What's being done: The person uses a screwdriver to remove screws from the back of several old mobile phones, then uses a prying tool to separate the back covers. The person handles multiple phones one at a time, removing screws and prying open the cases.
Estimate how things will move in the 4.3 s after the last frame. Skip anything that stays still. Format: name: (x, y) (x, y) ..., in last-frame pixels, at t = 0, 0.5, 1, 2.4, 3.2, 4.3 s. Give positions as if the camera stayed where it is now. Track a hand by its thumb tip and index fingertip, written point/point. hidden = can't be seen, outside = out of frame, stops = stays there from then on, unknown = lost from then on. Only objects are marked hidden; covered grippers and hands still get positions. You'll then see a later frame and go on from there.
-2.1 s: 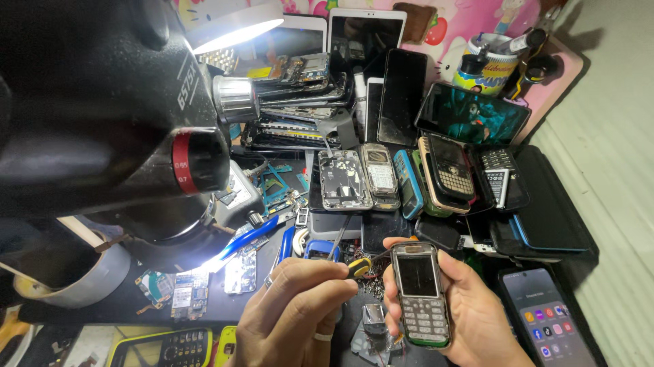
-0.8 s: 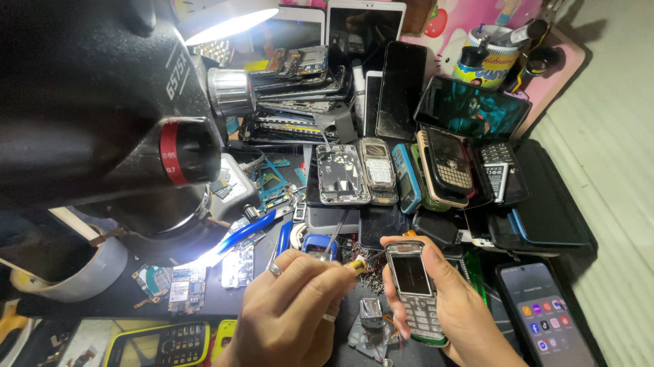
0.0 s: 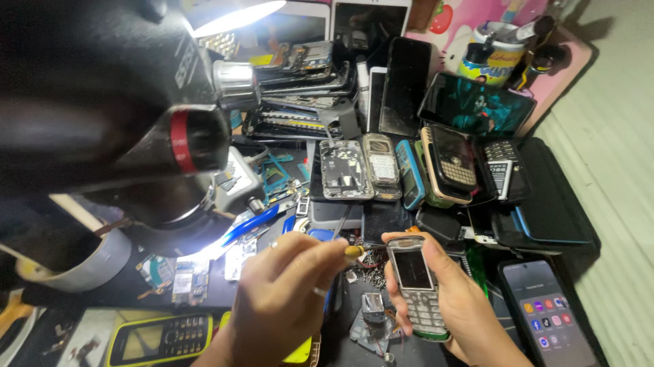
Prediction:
yellow and black screwdriver: (354, 252) (362, 254) (356, 254) (360, 255) (355, 264) (376, 266)
left hand: (340, 265)/(347, 244) (351, 270)/(358, 238) (348, 264)/(349, 241) (351, 269)/(349, 250) (343, 274)/(343, 260) (366, 292)/(366, 281)
right hand: (430, 241)/(386, 238) (436, 237)/(393, 236) (433, 239)/(392, 236) (439, 239)/(395, 237) (448, 234)/(397, 226) (437, 239)/(386, 243)

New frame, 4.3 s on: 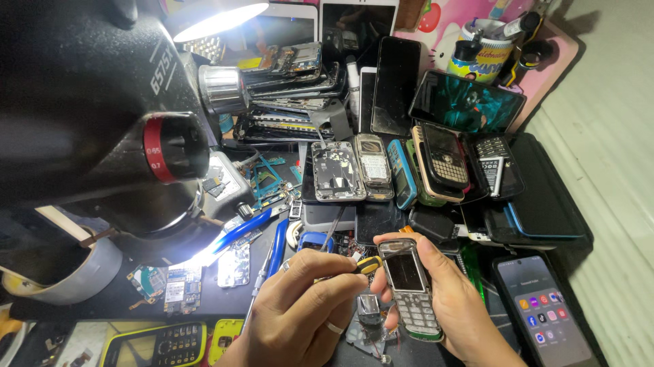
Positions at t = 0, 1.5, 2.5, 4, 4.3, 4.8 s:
yellow and black screwdriver: (367, 265) (371, 269) (368, 265) (366, 262) (364, 260) (356, 254)
left hand: (357, 291)/(357, 280) (361, 287)/(355, 273) (361, 277)/(356, 261) (352, 274)/(350, 256) (346, 271)/(344, 258) (338, 266)/(334, 255)
right hand: (428, 236)/(379, 242) (426, 241)/(384, 235) (421, 239)/(384, 238) (425, 238)/(383, 233) (425, 238)/(382, 236) (433, 233)/(388, 228)

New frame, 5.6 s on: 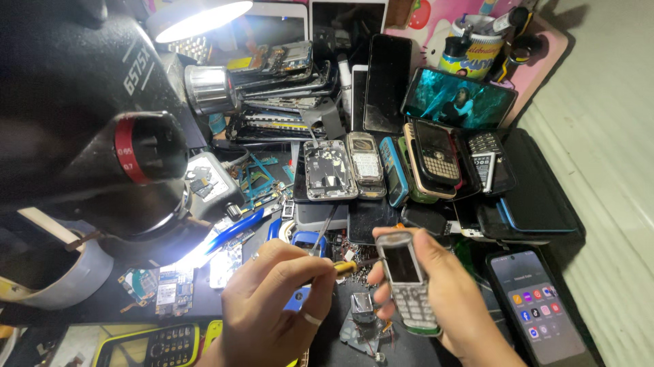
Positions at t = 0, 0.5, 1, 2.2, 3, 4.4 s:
silver keypad phone with green trim: (408, 283) (419, 276) (432, 245) (430, 231) (392, 270) (387, 277)
yellow and black screwdriver: (344, 267) (356, 289) (373, 300) (335, 249) (343, 269) (349, 275)
left hand: (331, 275)/(326, 267) (348, 298)/(339, 293) (364, 315)/(361, 306) (324, 265)/(317, 254) (340, 294)/(327, 281) (343, 300)/(333, 284)
right hand: (421, 223)/(373, 229) (446, 222)/(390, 225) (490, 219)/(441, 190) (536, 227)/(450, 210) (423, 256)/(399, 216) (414, 247)/(380, 218)

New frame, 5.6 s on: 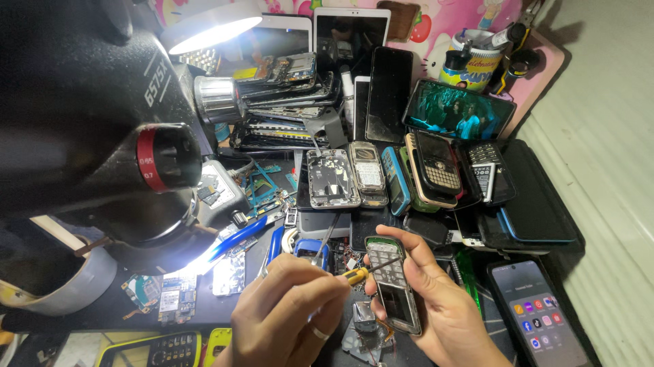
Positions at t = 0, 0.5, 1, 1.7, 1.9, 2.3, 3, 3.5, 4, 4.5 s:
silver keypad phone with green trim: (393, 285) (395, 287) (396, 290) (403, 281) (408, 277) (402, 282) (398, 286) (404, 283) stops
yellow and black screwdriver: (356, 276) (356, 276) (353, 278) (353, 267) (360, 260) (353, 260) (346, 271) (357, 271) stops
left hand: (347, 294)/(340, 282) (349, 296)/(342, 280) (342, 285)/(336, 266) (338, 269)/(335, 253) (332, 282)/(334, 272) (321, 278)/(320, 265) (340, 281)/(337, 253) (341, 283)/(343, 262) (340, 280)/(340, 261) (337, 278)/(332, 259)
right hand: (413, 257)/(383, 232) (411, 255)/(379, 233) (412, 264)/(390, 237) (414, 255)/(394, 228) (421, 253)/(404, 228) (415, 256)/(395, 232) (407, 258)/(385, 233) (414, 254)/(390, 233) (415, 254)/(390, 231) (414, 251)/(389, 228)

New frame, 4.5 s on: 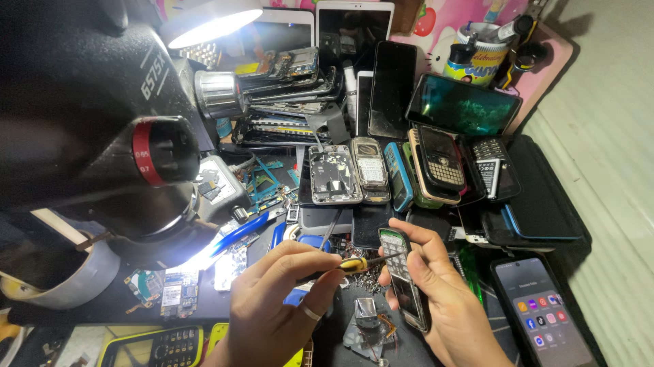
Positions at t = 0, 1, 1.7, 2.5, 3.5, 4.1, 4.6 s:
left hand: (336, 276)/(331, 257) (331, 273)/(329, 263) (340, 287)/(337, 274) (338, 280)/(333, 267) (339, 285)/(334, 272) (336, 277)/(331, 265) (334, 269)/(330, 260)
right hand: (414, 249)/(389, 225) (421, 245)/(400, 219) (421, 248)/(394, 224) (435, 237)/(396, 218) stops

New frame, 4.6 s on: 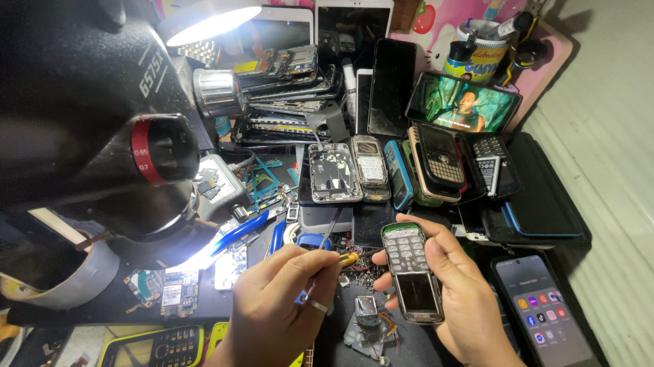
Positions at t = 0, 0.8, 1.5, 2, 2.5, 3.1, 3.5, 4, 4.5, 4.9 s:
yellow and black screwdriver: (347, 259) (348, 262) (350, 264) (350, 264) (351, 263) (352, 265) (352, 261) (360, 265) (362, 255) (360, 256)
left hand: (335, 266)/(331, 256) (337, 270)/(332, 258) (339, 275)/(335, 264) (339, 275)/(335, 263) (341, 277)/(336, 261) (341, 279)/(337, 263) (340, 274)/(338, 260) (336, 288)/(347, 270) (344, 273)/(349, 251) (340, 271)/(344, 249)
right hand: (434, 237)/(400, 219) (435, 236)/(400, 219) (436, 237)/(402, 219) (436, 237)/(401, 220) (439, 238)/(406, 220) (436, 238)/(402, 220) (434, 240)/(403, 221) (438, 243)/(396, 240) (437, 243)/(404, 227) (433, 245)/(398, 229)

